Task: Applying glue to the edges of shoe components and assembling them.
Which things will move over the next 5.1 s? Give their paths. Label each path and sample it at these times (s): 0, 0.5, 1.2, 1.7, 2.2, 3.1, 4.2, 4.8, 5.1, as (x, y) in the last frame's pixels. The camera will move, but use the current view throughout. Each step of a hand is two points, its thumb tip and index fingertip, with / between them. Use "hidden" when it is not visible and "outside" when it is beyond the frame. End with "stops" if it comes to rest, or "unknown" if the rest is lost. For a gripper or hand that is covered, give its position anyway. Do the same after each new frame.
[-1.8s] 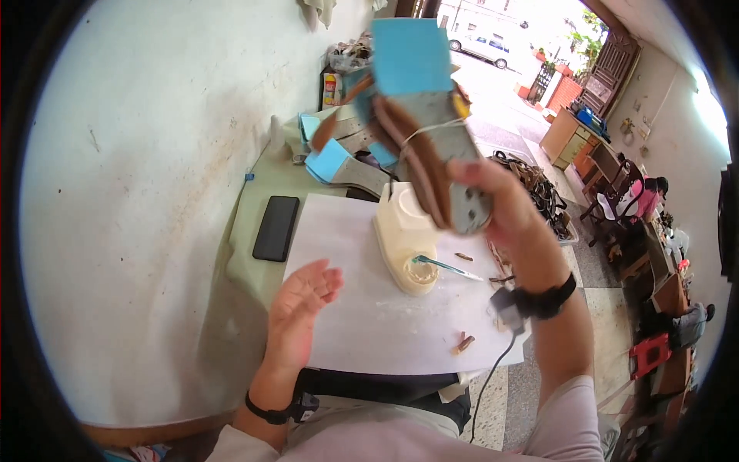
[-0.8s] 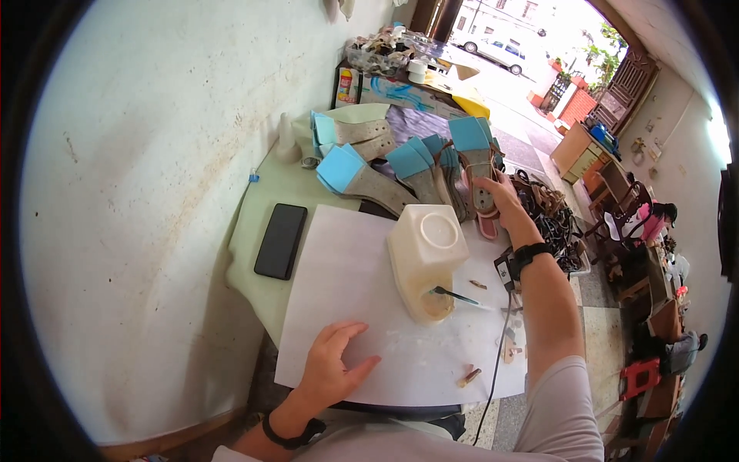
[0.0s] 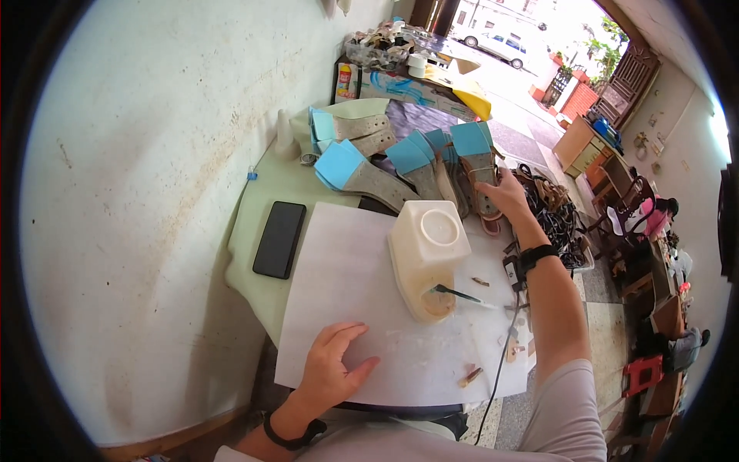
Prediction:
stack of blue-tipped grey insoles: (419, 170) (419, 170) (419, 170) (416, 172) (414, 165) (340, 288) (394, 268) stops
stack of blue-tipped grey insoles: (363, 177) (363, 177) (363, 177) (363, 177) (363, 177) (363, 177) (356, 177) (364, 172) (361, 133)
left hand: (373, 360)/(364, 330) (373, 360)/(365, 331) (374, 359)/(366, 330) (375, 362)/(367, 332) (376, 359)/(368, 330) (341, 281)/(349, 264) (339, 162)/(310, 144) (344, 156)/(330, 150) (341, 111)/(331, 103)
right hand: (479, 187)/(492, 173) (461, 188)/(454, 189) (426, 176)/(441, 180) (425, 186)/(442, 182) (434, 184)/(441, 158) (353, 350)/(354, 308) (503, 395)/(505, 373) (494, 397)/(496, 373) (496, 400)/(498, 376)

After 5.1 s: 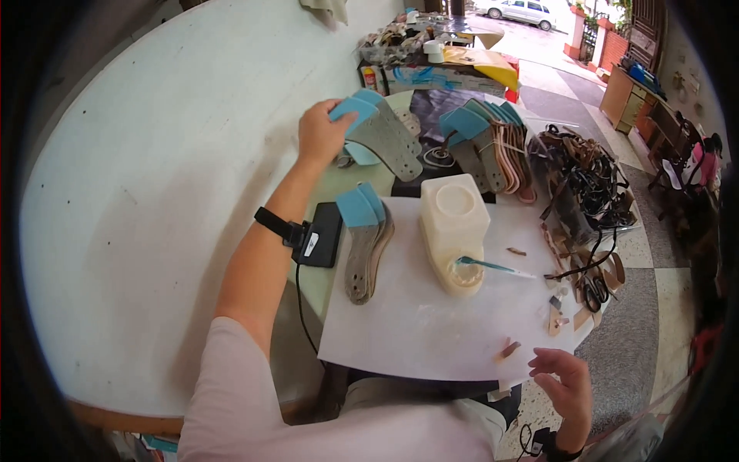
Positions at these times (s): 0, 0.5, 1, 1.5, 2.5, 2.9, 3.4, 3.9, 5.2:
stack of blue-tipped grey insoles: (366, 240) (366, 240) (366, 240) (366, 240) (366, 240) (372, 205) (390, 214) (404, 212) (404, 212)
stack of blue-tipped grey insoles: (379, 129) (352, 224) (368, 230) (361, 224) (357, 217) (378, 214) (380, 217) stops
left hand: (353, 115)/(344, 110) (331, 173)/(334, 169) (373, 205)/(314, 189) (380, 248)/(338, 195) (371, 239)/(333, 186) (394, 224)/(368, 186) (404, 233)/(365, 205) (405, 230)/(370, 204) (399, 230)/(377, 202)
right hand: (535, 379)/(538, 353) (506, 384)/(503, 347) (496, 401)/(494, 372) (500, 404)/(497, 376) (538, 205)/(533, 194) (478, 165)/(473, 154) (452, 151)/(463, 157) (454, 153)/(472, 155) (474, 184)/(495, 172)

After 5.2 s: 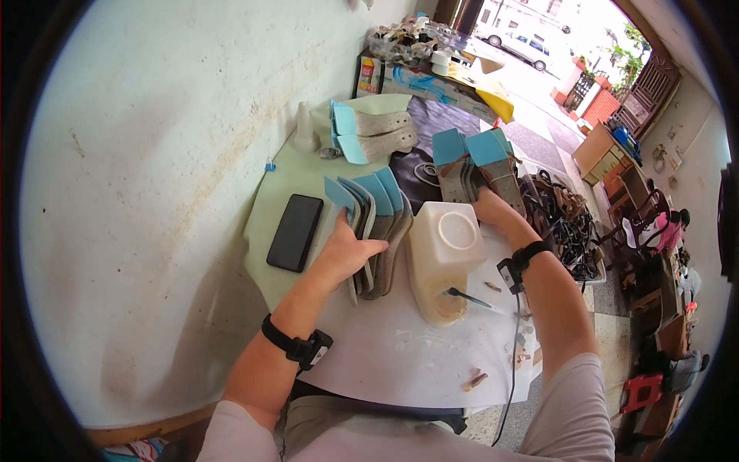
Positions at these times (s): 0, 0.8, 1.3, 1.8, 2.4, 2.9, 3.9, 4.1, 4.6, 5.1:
stack of blue-tipped grey insoles: (360, 226) (357, 226) (360, 227) (362, 224) (359, 225) (359, 222) (360, 225) (360, 220) (367, 198) (360, 217)
stack of blue-tipped grey insoles: (456, 171) (454, 172) (455, 171) (439, 165) (432, 164) (442, 148) (447, 147) (463, 169) (489, 239) (450, 286)
left hand: (383, 243)/(359, 206) (380, 244)/(358, 208) (383, 244)/(359, 209) (384, 243)/(359, 208) (384, 243)/(359, 211) (386, 243)/(361, 213) (386, 245)/(358, 210) (386, 241)/(336, 198) (386, 257)/(362, 193) (386, 256)/(369, 217)
right hand: (457, 208)/(477, 199) (457, 206)/(480, 201) (459, 207)/(472, 213) (468, 174)/(466, 182) (470, 162)/(463, 174) (484, 155)/(468, 165) (505, 156)/(492, 169) (528, 191)/(508, 207) (561, 276)/(535, 287) (504, 331)/(491, 323)

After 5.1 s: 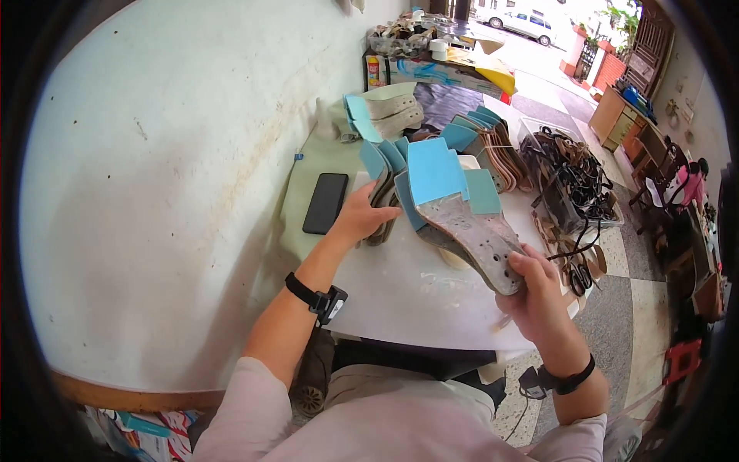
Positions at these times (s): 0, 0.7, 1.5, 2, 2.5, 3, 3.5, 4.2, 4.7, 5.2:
stack of blue-tipped grey insoles: (457, 217) (383, 219) (343, 174) (350, 183) (343, 192) (343, 192) (343, 192) (343, 192) (343, 197) (348, 193)
black smartphone: (326, 203) (326, 203) (326, 203) (326, 203) (319, 211) (325, 195) (323, 194) (322, 154) (319, 165) (319, 165)
left hand: (405, 212)/(388, 185) (399, 217)/(400, 205) (359, 180)/(350, 169) (373, 171)/(350, 177) (329, 177)/(333, 181) (323, 215)/(315, 193) (321, 233)/(324, 196) (320, 183)/(320, 170) (331, 189)/(334, 202) (343, 179)/(349, 185)
right hand: (514, 254)/(502, 251) (410, 297)/(435, 250) (468, 328)/(479, 297) (477, 336)/(487, 312) (495, 333)/(504, 314) (493, 334)/(501, 315) (493, 332)/(501, 313) (507, 336)/(515, 315) (528, 317)/(535, 295) (531, 269)/(532, 251)

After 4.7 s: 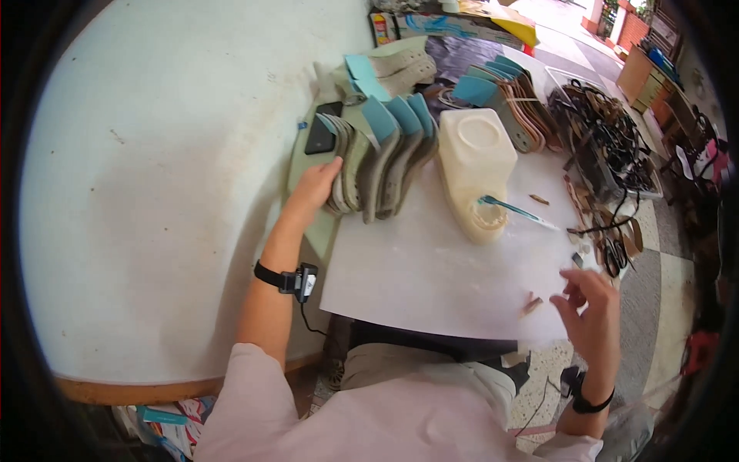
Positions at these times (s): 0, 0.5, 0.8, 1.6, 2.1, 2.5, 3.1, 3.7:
stack of blue-tipped grey insoles: (350, 164) (354, 161) (358, 155) (365, 157) stops
small brown leather scrap: (531, 306) (531, 306) (531, 306) (529, 305) (587, 276) (583, 276) (586, 267) (609, 257)
small black strap scrap: (577, 260) (577, 260) (577, 260) (577, 260) (577, 260) (578, 259) (575, 261) (605, 249)
tan leather strap piece: (576, 282) (576, 282) (576, 282) (576, 282) (576, 282) (577, 275) (577, 278) (598, 260)
left hand: (336, 157)/(342, 170) (348, 145)/(357, 151) (348, 151)/(352, 150) (339, 155)/(349, 155) stops
right hand: (556, 303)/(566, 278) (563, 244)/(564, 223) (544, 234)/(545, 216) (526, 309)/(528, 303) (574, 276)/(588, 266) (573, 273)/(581, 269) (574, 273)/(576, 277) (602, 259)/(603, 255)

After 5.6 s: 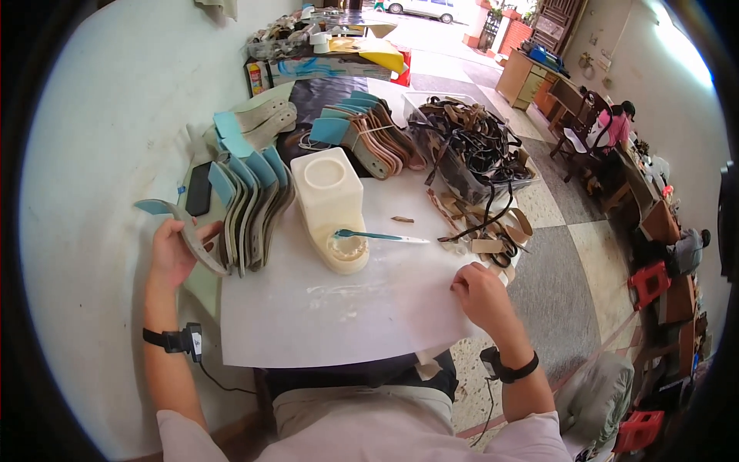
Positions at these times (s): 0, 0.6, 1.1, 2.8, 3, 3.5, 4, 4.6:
teal and white toothbrush: (381, 237) (381, 237) (381, 237) (379, 236) (377, 237) (375, 239) (382, 238) (380, 298)
single blue-tipped grey insole: (185, 226) (174, 236) (306, 302) (341, 305) (341, 304) (342, 303) (339, 299) (338, 293)
left hand: (178, 220)/(195, 219) (172, 231)/(180, 221) (337, 315)/(325, 293) (315, 320)/(313, 307) (315, 320)/(311, 307) (314, 319)/(311, 308) (315, 321)/(310, 307) (315, 319)/(311, 301)
right hand: (457, 286)/(460, 285) (497, 260)/(500, 254) (374, 344)/(372, 303) (418, 242)/(419, 234) (425, 240)/(422, 232) (423, 243)/(417, 236) (429, 245)/(424, 236) (440, 326)/(430, 309)

